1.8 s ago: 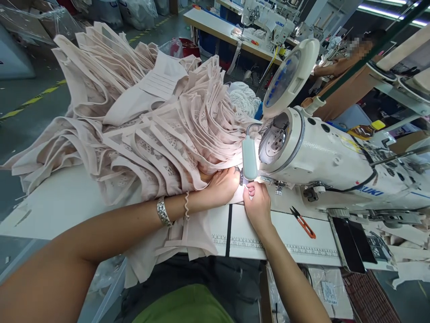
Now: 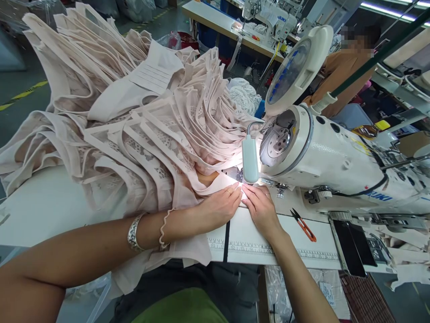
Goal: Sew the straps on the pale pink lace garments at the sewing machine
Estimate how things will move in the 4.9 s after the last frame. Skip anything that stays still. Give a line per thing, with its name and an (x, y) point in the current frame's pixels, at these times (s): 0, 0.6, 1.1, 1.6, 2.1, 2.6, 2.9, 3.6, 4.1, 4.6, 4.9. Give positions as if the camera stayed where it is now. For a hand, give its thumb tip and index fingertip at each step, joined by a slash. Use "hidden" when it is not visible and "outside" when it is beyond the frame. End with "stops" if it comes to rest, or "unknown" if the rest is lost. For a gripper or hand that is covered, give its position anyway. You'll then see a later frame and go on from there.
pale pink lace garment: (188, 192) (187, 188) (190, 189) (189, 184) (188, 187) (189, 187) (188, 188) (186, 186) (184, 183) (184, 182) (181, 181)
left hand: (234, 200)/(242, 195) (240, 208)/(240, 199) (248, 208)/(247, 203) (236, 200)/(241, 194) (237, 201)/(244, 193) (235, 196)/(240, 192) (236, 197)/(239, 193) (234, 194)/(236, 194) (233, 192)/(238, 193) (234, 192)/(240, 191) (229, 187)/(229, 192)
right hand: (245, 197)/(239, 187) (247, 192)/(241, 183) (257, 193)/(246, 185) (251, 193)/(241, 185) (253, 194)/(241, 183) (258, 193)/(242, 181) stops

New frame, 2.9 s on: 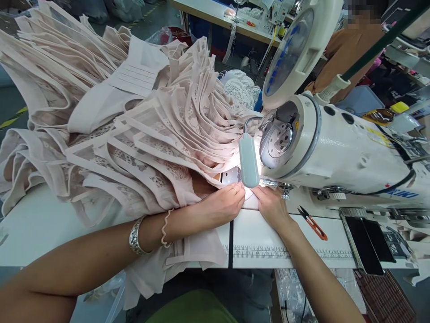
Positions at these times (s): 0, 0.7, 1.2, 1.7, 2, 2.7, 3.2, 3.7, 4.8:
pale pink lace garment: (188, 193) (186, 191) (183, 188) (183, 186) (180, 186) (181, 184) (180, 184) (180, 183) (183, 179)
left hand: (238, 199)/(242, 195) (237, 196)/(239, 195) (235, 194)/(241, 194) (236, 194)/(243, 191) (230, 189)/(231, 194) (239, 190)/(232, 195) (239, 191)/(234, 196) (230, 191)/(239, 192) (234, 182)/(240, 182)
right hand: (262, 191)/(243, 181) (264, 193)/(245, 184) (263, 193)/(247, 187) (261, 191)/(245, 186) (261, 193)/(244, 186) (261, 196)/(244, 190) (260, 200)/(242, 194) (259, 199)/(242, 196) (258, 194)/(241, 186)

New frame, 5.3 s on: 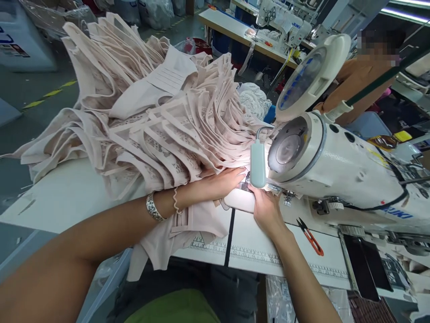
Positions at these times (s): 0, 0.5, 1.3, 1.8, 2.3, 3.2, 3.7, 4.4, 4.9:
pale pink lace garment: hidden hidden (203, 213) (186, 194) (183, 185) (200, 198) (190, 182) (184, 170) (183, 168)
left hand: (239, 184)/(243, 182) (230, 182)/(230, 187) unknown
right hand: (261, 199)/(247, 186) (260, 194)/(253, 185) (220, 245)/(222, 247) (265, 200)/(265, 201) (274, 196)/(273, 193) (269, 201)/(264, 200) (261, 192)/(256, 189) (264, 197)/(249, 184) (264, 198)/(247, 185)

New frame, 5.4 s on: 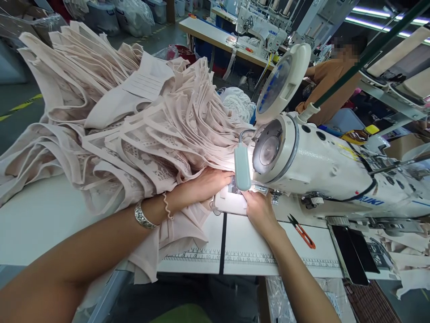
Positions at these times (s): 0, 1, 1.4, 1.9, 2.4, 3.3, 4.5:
pale pink lace garment: hidden hidden hidden (192, 223) (192, 206) (185, 203) (185, 201)
left hand: (227, 181)/(229, 185) (226, 184)/(231, 184) (224, 177)/(226, 183) (219, 195)/(225, 197) (232, 217)/(239, 207) (229, 210)/(238, 202) (234, 205)/(239, 201)
right hand: (252, 204)/(238, 187) (251, 199)/(238, 188) (243, 186)/(239, 184) (252, 206)/(248, 205) (252, 195)/(251, 199) (244, 199)/(241, 202) (253, 202)/(236, 188)

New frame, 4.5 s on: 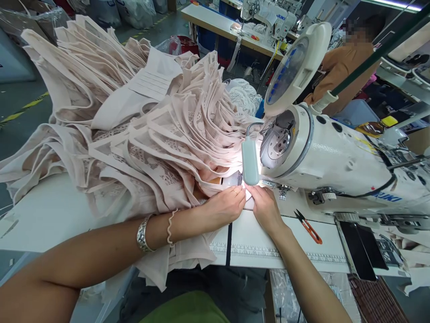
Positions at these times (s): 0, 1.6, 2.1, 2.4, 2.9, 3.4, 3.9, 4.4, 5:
pale pink lace garment: (191, 195) (181, 189) (181, 185) (180, 187) (180, 189) (180, 189) (180, 188) (177, 187) (175, 186)
left hand: (240, 200)/(245, 196) (230, 189)/(231, 194) (238, 183)/(240, 183) (239, 189)/(239, 191) (237, 194)/(234, 198) (235, 190)/(233, 195) (236, 191)/(232, 197) (234, 189)/(234, 192) (231, 191)/(235, 191)
right hand: (259, 197)/(242, 183) (258, 192)/(243, 185) (257, 194)/(244, 186) (253, 193)/(247, 191) (245, 194)/(243, 198) (251, 193)/(246, 196) (258, 199)/(243, 194) (256, 197)/(242, 196) (257, 198)/(242, 199)

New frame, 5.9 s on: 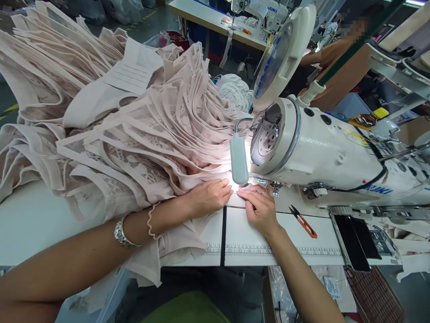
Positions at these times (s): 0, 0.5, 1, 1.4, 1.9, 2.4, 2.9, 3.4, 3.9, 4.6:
pale pink lace garment: (165, 190) (166, 190) (163, 189) (163, 187) (166, 187) (167, 185) (168, 187) (166, 177) stops
left hand: (227, 192)/(227, 196) (225, 192)/(226, 198) (224, 192)/(233, 192) (224, 193)/(234, 193) (228, 184)/(232, 187) (225, 187)/(224, 186) (224, 183)/(224, 190) (232, 176)/(234, 176) (231, 178)/(231, 176) (229, 178)/(230, 175)
right hand: (252, 197)/(236, 194) (248, 196)/(235, 195) (251, 197)/(236, 196) (250, 196)/(236, 196) (249, 195)/(236, 188) (251, 194)/(235, 183) (248, 185)/(240, 182) (252, 189)/(239, 184) (253, 191)/(237, 180) (251, 192)/(238, 181)

